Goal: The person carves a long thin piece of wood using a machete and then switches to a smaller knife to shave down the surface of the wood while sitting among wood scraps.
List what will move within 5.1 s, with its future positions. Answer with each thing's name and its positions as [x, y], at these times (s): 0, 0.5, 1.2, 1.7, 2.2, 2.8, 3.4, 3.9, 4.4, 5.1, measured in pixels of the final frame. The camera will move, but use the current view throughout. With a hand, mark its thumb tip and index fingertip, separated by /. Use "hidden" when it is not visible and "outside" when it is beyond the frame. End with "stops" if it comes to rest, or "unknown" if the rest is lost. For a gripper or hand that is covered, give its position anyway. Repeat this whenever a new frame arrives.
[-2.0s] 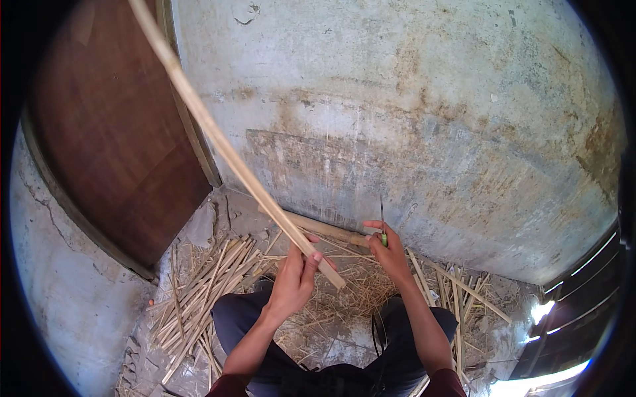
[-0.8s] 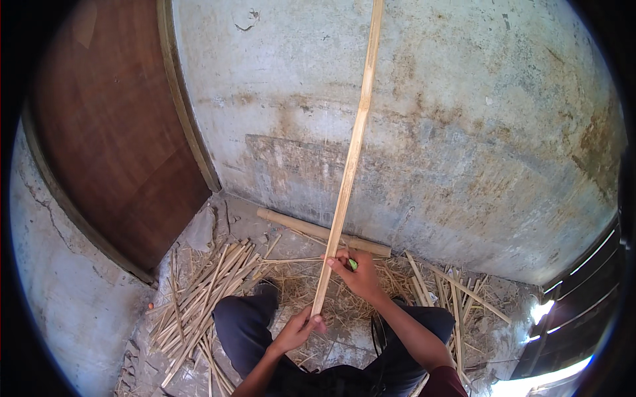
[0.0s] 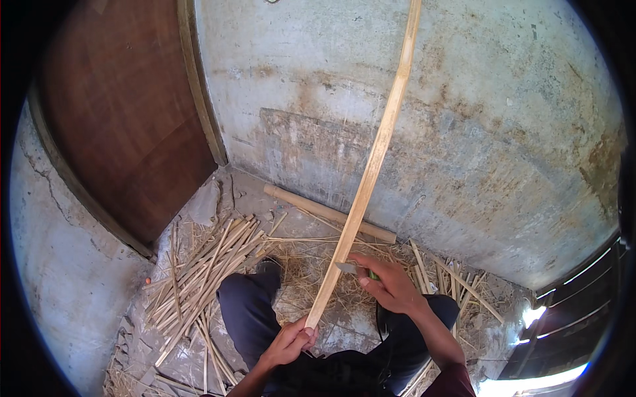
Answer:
small green-handled knife: [358, 271] [334, 313] [334, 315] [334, 319] [332, 319] [334, 313] [420, 217] [349, 289] [330, 319] [327, 317]
left hand: [312, 329]/[315, 336] [313, 339]/[313, 351] [302, 338]/[308, 353] [302, 341]/[308, 355] [301, 341]/[304, 357] [301, 338]/[303, 353] [296, 338]/[297, 357] [301, 333]/[310, 345] [306, 335]/[315, 349] [300, 332]/[304, 352]
right hand: [360, 282]/[355, 257] [346, 323]/[345, 313] [345, 327]/[335, 314] [354, 327]/[330, 324] [349, 326]/[330, 324] [349, 317]/[331, 316] [413, 236]/[411, 228] [367, 297]/[360, 293] [345, 322]/[326, 323] [339, 318]/[328, 320]

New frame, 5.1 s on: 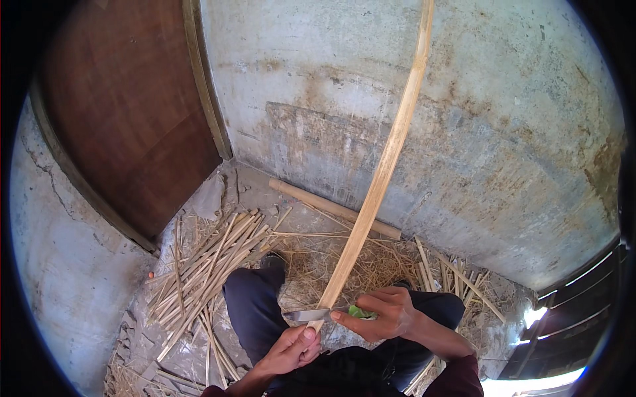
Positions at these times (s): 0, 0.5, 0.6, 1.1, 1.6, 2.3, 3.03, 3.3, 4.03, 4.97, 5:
long flat bamboo strip: [396, 142] [393, 139] [393, 139] [394, 143] [397, 143] [395, 142] [391, 142] [391, 143] [388, 152] stops
small green-handled knife: [334, 314] [347, 295] [353, 286] [425, 200] [334, 308] [324, 314] [323, 308] [325, 305] [386, 235] [329, 293] [328, 293]
left hand: [307, 329]/[310, 349] [302, 327]/[303, 347] [300, 326]/[302, 347] [303, 329]/[304, 347] [309, 331]/[312, 345] [311, 333]/[312, 332] [307, 331]/[305, 335] [305, 331]/[305, 334] [298, 334]/[300, 345] [296, 334]/[301, 339] [296, 334]/[300, 339]
right hand: [346, 314]/[335, 317] [358, 299]/[345, 299] [368, 285]/[355, 285] [425, 211]/[422, 209] [348, 312]/[333, 311] [344, 321]/[323, 317] [341, 316]/[322, 310] [343, 310]/[325, 306] [384, 243]/[385, 245] [346, 303]/[326, 294] [347, 302]/[326, 293]

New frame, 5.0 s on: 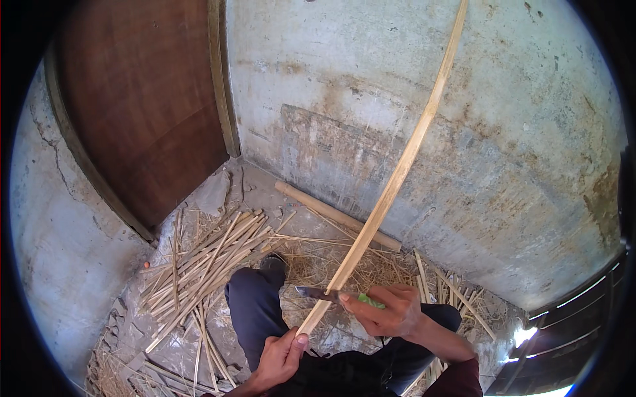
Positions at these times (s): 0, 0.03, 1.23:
small green-handled knife: [342, 297] [341, 297] [401, 234]
right hand: [357, 308]/[341, 297] [358, 307]/[341, 296] [385, 250]/[400, 218]

